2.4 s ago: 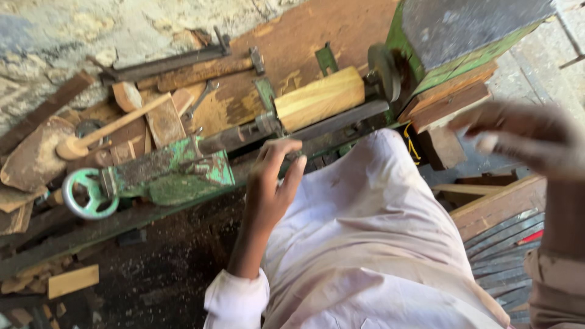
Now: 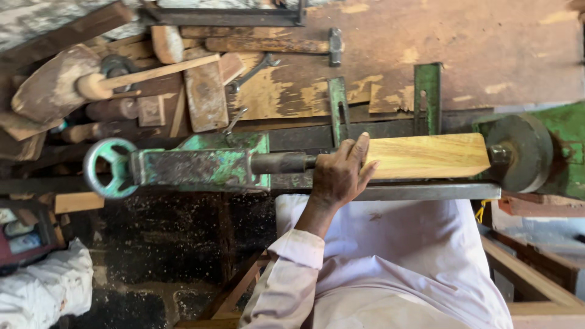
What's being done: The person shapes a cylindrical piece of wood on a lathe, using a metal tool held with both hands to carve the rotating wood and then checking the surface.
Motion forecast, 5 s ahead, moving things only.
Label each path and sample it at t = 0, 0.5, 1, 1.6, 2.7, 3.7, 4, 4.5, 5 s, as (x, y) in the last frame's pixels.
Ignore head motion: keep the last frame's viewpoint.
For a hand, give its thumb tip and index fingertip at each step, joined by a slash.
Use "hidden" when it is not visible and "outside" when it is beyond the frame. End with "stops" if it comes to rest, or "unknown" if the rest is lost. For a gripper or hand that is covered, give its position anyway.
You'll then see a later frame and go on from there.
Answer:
left hand: (379, 164)/(365, 134) (378, 154)/(366, 126) (374, 151)/(363, 124) (371, 148)/(362, 123) (344, 244)/(341, 233) (341, 244)/(338, 231) (344, 242)/(343, 230) stops

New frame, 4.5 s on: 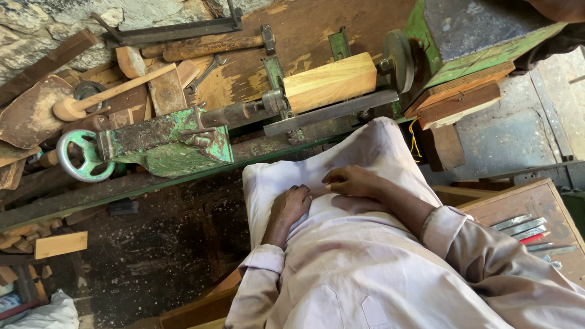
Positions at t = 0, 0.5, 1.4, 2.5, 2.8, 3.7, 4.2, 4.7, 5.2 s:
pale yellow wood block: (330, 82) (330, 82) (330, 82) (330, 82) (315, 86) (328, 75) (336, 77) stops
thin metal tailstock locking lever: (198, 111) (198, 111) (198, 111) hidden hidden hidden hidden (190, 103) (191, 93)
left hand: (310, 197)/(307, 192) (310, 197)/(306, 191) (217, 104)/(208, 100) (219, 99)/(217, 103) (211, 96)/(210, 103) (212, 89)/(210, 93) (219, 108)/(208, 102) (219, 124)/(207, 113) (216, 119)/(208, 114)
right hand: (328, 189)/(326, 182) (328, 190)/(325, 183) (327, 187)/(324, 182) (342, 140)/(342, 124) (305, 70)/(321, 65) (335, 109)/(342, 83) (475, 117)/(494, 100) (433, 100)/(436, 80) (438, 134)/(427, 128)

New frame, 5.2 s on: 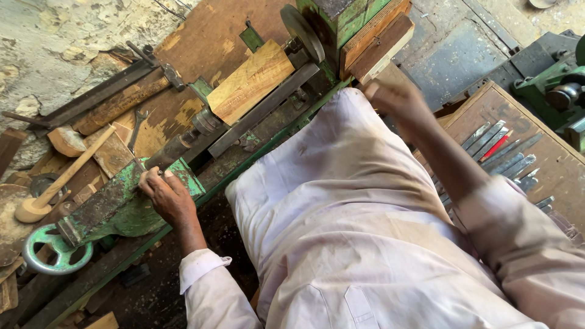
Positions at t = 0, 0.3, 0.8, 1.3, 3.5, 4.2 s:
thin metal tailstock locking lever: (133, 156) (140, 166) (142, 170) hidden hidden (152, 201)
left hand: (165, 170)/(157, 168) (161, 175)/(154, 164) (162, 174)/(157, 164) (163, 182)/(167, 172) (310, 212)/(309, 206) (388, 188)/(391, 168)
right hand: (372, 94)/(362, 92) (394, 54)/(386, 61) (390, 51)/(384, 61) outside (469, 117)/(478, 119) outside

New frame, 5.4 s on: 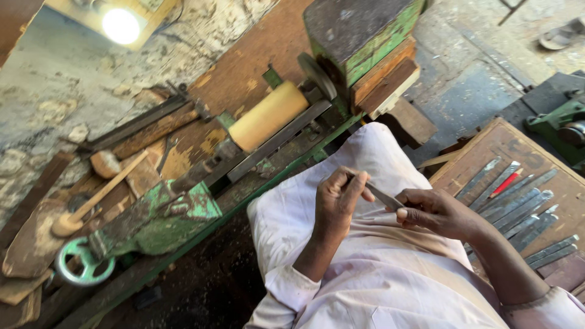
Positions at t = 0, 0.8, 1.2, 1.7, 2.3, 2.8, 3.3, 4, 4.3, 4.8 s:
metal turning chisel: (384, 197) (355, 171) (345, 163) (340, 152) (336, 150) (336, 149) (336, 149) (333, 148) (333, 150) (331, 153)
left hand: (361, 176)/(366, 181) (341, 177)/(351, 162) (347, 159)/(341, 149) (339, 142)/(336, 140) (336, 139)/(335, 137) (339, 141)/(334, 136) (338, 144)/(333, 135) (337, 143)/(331, 136) (336, 144)/(330, 138) (331, 142)/(328, 142)
right hand: (401, 214)/(393, 214) (355, 177)/(350, 189) (348, 163)/(342, 173) (343, 156)/(339, 165) (339, 153)/(333, 161) (339, 153)/(333, 161) (339, 152)/(332, 161) (336, 151)/(332, 161) (337, 152)/(333, 163) (335, 155)/(331, 167)

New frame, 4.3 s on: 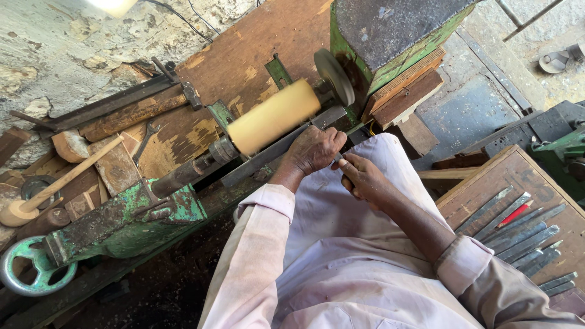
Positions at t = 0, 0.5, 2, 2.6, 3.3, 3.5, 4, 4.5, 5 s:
metal turning chisel: (335, 156) (333, 159) (321, 168) (315, 171) (309, 174) (306, 176) (302, 177) (300, 179) (297, 179)
left hand: (339, 150)/(333, 142) (334, 147)/(330, 146) (319, 153)/(317, 154) (313, 157)/(310, 158) (306, 159)/(304, 161) (303, 162)/(301, 162) (300, 163)/(298, 164) (298, 164)/(296, 165) (294, 166)/(293, 166)
right hand: (341, 160)/(334, 171) (339, 164)/(333, 175) (324, 172)/(320, 182) (319, 176)/(315, 185) (312, 178)/(309, 188) (309, 179)/(306, 190) (306, 181)/(302, 192) (303, 183)/(300, 193) (300, 184)/(297, 194)

